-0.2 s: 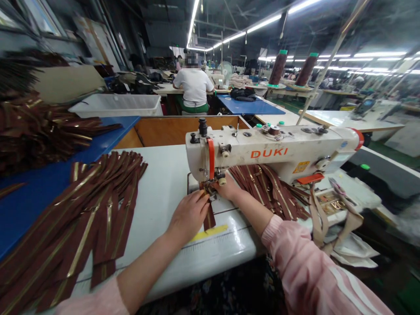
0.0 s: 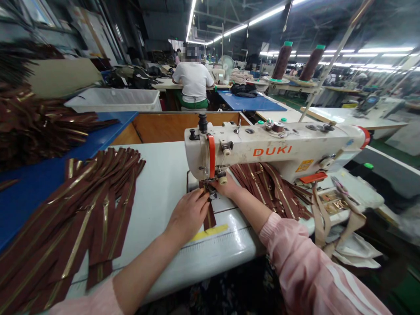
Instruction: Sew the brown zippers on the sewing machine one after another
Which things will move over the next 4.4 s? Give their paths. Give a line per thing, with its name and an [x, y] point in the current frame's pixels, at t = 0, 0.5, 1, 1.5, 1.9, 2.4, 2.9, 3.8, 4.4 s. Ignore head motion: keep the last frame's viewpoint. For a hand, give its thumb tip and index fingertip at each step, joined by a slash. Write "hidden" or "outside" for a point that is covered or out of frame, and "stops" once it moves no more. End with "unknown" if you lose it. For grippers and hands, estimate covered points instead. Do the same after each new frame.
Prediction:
brown zipper with gold teeth: [209, 213] [210, 215] [209, 209] [207, 203] [206, 203] [206, 201] [205, 200] [205, 201] [204, 194]
left hand: [207, 202]/[209, 195] [208, 204]/[211, 196] [208, 211]/[210, 200] [209, 238]/[215, 226] [206, 240]/[216, 229] [206, 237]/[215, 224] [209, 238]/[218, 227] [210, 240]/[218, 227] [211, 230]/[215, 218]
right hand: [206, 181]/[204, 180] [205, 181]/[205, 180] [216, 188]/[211, 188] [221, 228]/[211, 227] [218, 231]/[212, 228] [217, 236]/[215, 233] [216, 212]/[212, 213] [210, 213]/[211, 212] [209, 203]/[212, 205]

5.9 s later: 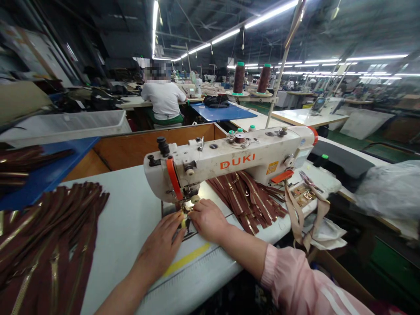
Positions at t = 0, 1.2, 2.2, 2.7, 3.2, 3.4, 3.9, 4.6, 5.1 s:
brown zipper with gold teeth: [179, 207] [167, 223] [118, 246] [186, 302] [114, 285] outside outside [83, 309] [84, 309]
left hand: [185, 229]/[186, 217] [157, 246]/[168, 241] [176, 248]/[181, 241] unknown
right hand: [190, 220]/[192, 221] [209, 230]/[207, 216] [207, 233]/[208, 210] [201, 258]/[201, 258] [178, 233]/[174, 237] [174, 232]/[174, 235] [191, 223]/[183, 223] [189, 228]/[186, 234] [191, 227]/[190, 232]

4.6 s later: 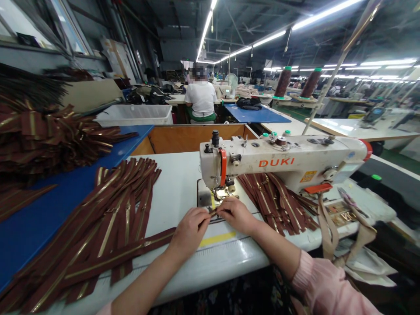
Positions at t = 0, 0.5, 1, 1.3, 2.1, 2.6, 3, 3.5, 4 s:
brown zipper with gold teeth: [144, 245] [145, 246] [145, 246] [212, 214] [201, 272] [212, 260] [219, 263] [220, 260] [220, 255]
left hand: [208, 217]/[212, 221] [207, 218]/[214, 218] [204, 223]/[215, 218] [207, 222]/[215, 222] [206, 226]/[219, 220] [210, 228]/[221, 220] [214, 220]/[221, 213] [213, 218]/[221, 210] [214, 214]/[220, 208]
right hand: [218, 212]/[215, 216] [220, 212]/[219, 216] [219, 211]/[217, 214] [218, 208]/[217, 211] [216, 206]/[215, 208] [219, 203]/[217, 205] [223, 217]/[221, 218] [221, 220]/[221, 221] [219, 217]/[220, 218]

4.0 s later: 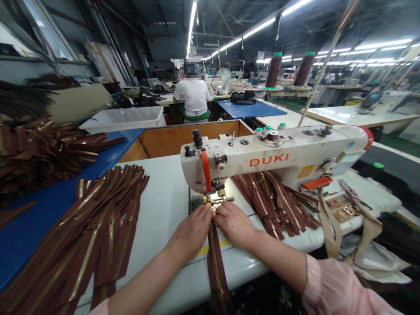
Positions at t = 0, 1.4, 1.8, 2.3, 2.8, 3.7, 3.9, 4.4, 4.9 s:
brown zipper with gold teeth: [216, 265] [216, 265] [216, 263] [217, 265] [222, 278] [222, 277] [218, 271] [219, 272] [220, 277]
left hand: [208, 221]/[214, 212] [207, 221]/[213, 213] [207, 220]/[214, 213] [207, 223]/[214, 214] [219, 263]/[228, 248] [216, 260]/[227, 257] [211, 247]/[220, 242] [210, 240]/[220, 232] [211, 240]/[221, 233]
right hand: [213, 223]/[214, 224] [214, 221]/[213, 220] [215, 220]/[213, 219] [217, 220]/[213, 218] [223, 237]/[217, 241] [219, 245]/[217, 243] [219, 245]/[217, 244] [224, 241]/[219, 238] [221, 244]/[220, 242]

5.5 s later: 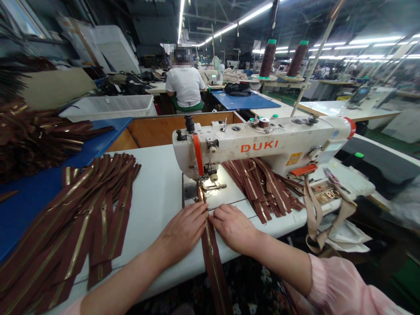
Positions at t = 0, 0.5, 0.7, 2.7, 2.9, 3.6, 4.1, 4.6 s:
brown zipper with gold teeth: [211, 249] [210, 246] [208, 242] [166, 257] [76, 253] [74, 212] hidden hidden
left hand: [205, 223]/[210, 217] [203, 220]/[211, 213] [202, 213]/[209, 205] unknown
right hand: [212, 226]/[212, 223] [211, 222]/[211, 220] [209, 213]/[210, 213] [189, 231]/[182, 215] [193, 233]/[182, 216] unknown

